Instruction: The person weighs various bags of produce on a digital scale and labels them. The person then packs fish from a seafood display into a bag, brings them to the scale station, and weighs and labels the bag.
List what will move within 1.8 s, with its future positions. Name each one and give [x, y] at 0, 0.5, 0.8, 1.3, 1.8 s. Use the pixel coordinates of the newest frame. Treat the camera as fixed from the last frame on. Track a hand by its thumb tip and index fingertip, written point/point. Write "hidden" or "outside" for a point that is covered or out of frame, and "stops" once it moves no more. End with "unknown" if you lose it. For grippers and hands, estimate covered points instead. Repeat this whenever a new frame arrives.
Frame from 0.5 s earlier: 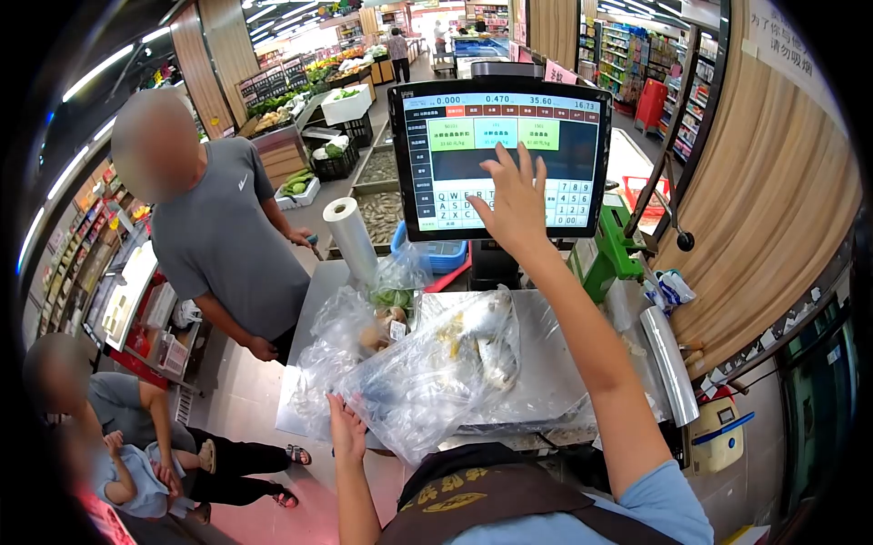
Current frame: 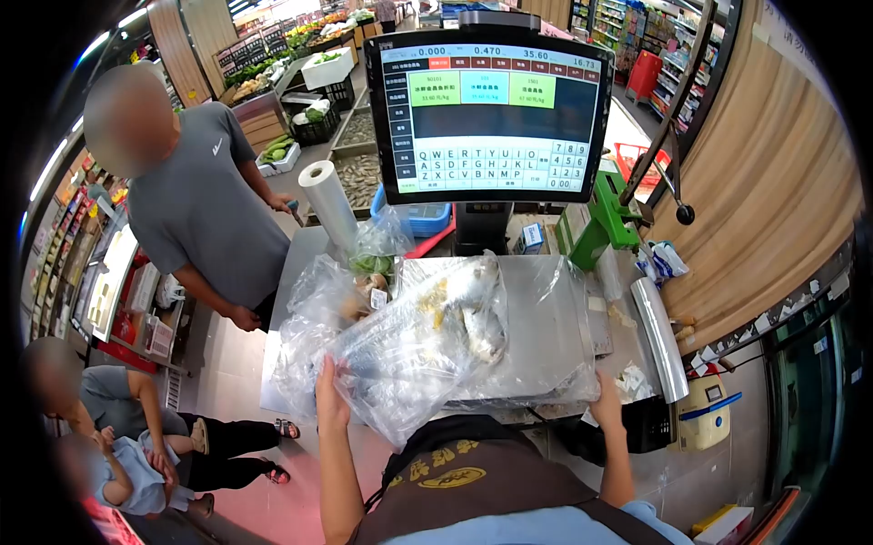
white barcode price label: hidden hidden hidden [479, 323] [450, 311]
right hand: [587, 394]/[598, 371] [568, 399]/[577, 383] [567, 405]/[571, 396] [488, 330]/[495, 330] [453, 313]/[457, 298]

